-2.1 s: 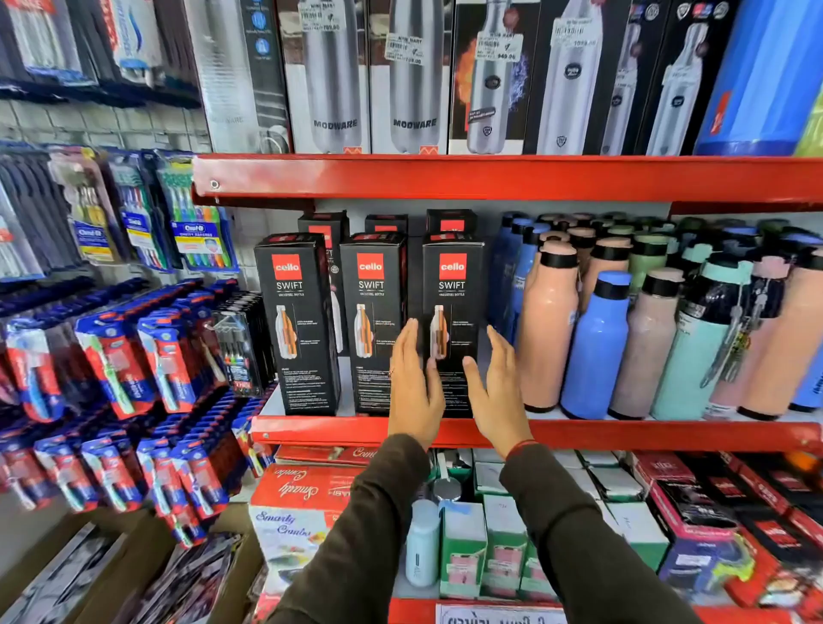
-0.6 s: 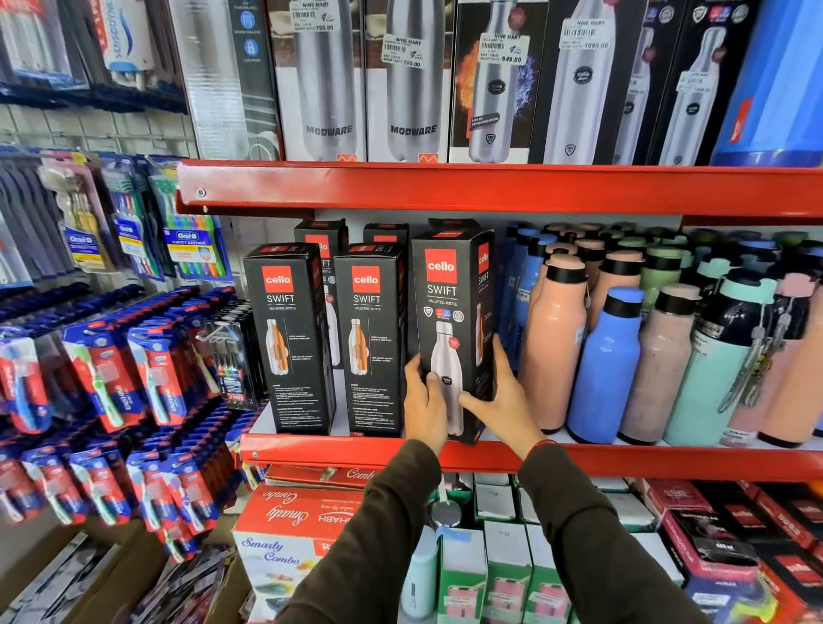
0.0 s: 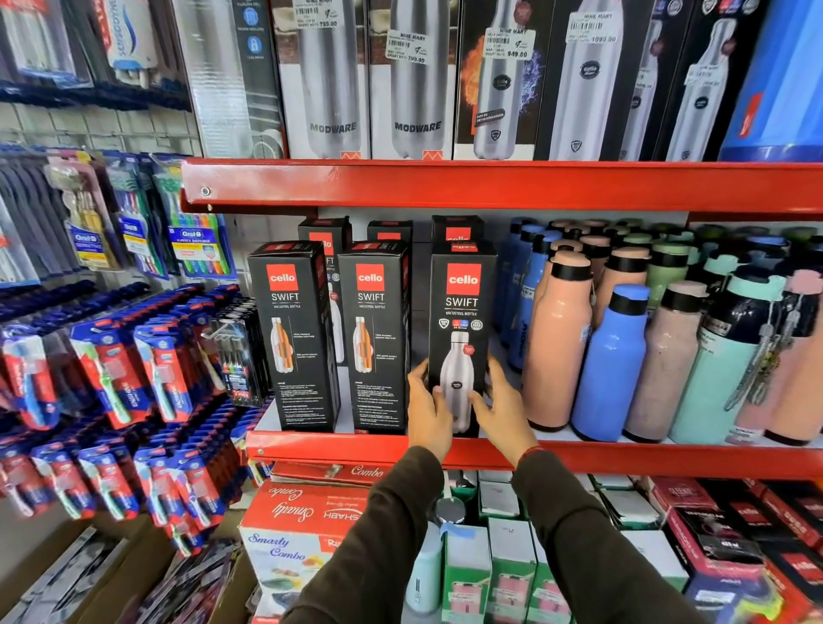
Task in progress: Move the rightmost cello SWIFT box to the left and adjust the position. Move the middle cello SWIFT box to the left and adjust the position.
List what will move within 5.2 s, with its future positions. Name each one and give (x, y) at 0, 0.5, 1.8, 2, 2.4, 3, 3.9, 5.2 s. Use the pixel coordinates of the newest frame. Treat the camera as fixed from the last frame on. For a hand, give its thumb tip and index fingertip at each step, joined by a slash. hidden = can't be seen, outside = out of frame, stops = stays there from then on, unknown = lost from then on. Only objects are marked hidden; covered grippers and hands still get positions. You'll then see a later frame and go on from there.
left hand: (436, 387)/(429, 360) (441, 395)/(424, 363) (332, 365)/(353, 355) (325, 368)/(353, 360) (337, 369)/(339, 354) (351, 374)/(345, 353) (335, 378)/(340, 366) (255, 367)/(258, 355)
right hand: (471, 395)/(478, 347) (475, 394)/(484, 359) (361, 408)/(396, 358) (350, 401)/(402, 358) (352, 392)/(402, 348) (390, 391)/(407, 354) (397, 403)/(406, 367) (300, 395)/(321, 364)

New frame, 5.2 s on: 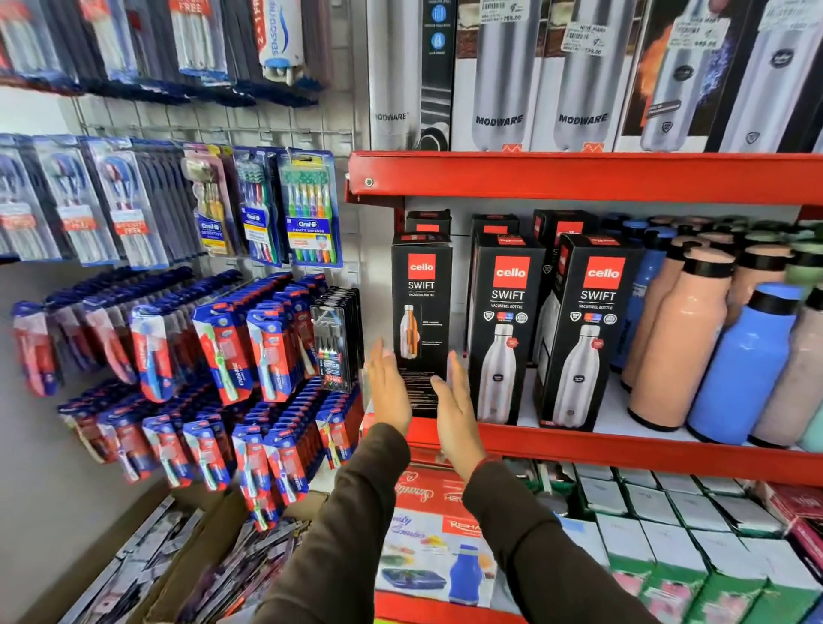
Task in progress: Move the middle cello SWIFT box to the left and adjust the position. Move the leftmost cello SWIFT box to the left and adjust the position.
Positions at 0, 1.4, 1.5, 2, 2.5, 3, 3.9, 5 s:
black cello SWIFT bottle box: (422, 324) (403, 314) (406, 318) (416, 322) stops
left hand: (387, 352)/(381, 341) (382, 369)/(387, 350) (383, 373)/(388, 353) (385, 361)/(396, 347) (379, 368)/(392, 352) (382, 380)/(380, 361) (467, 365)/(465, 355) (559, 357)/(543, 356)
right hand: (432, 381)/(446, 352) (426, 368)/(437, 324) (429, 371)/(438, 330) (430, 378)/(443, 335) (431, 388)/(436, 351) (475, 396)/(467, 370) (530, 380)/(527, 362) (621, 371)/(610, 359)

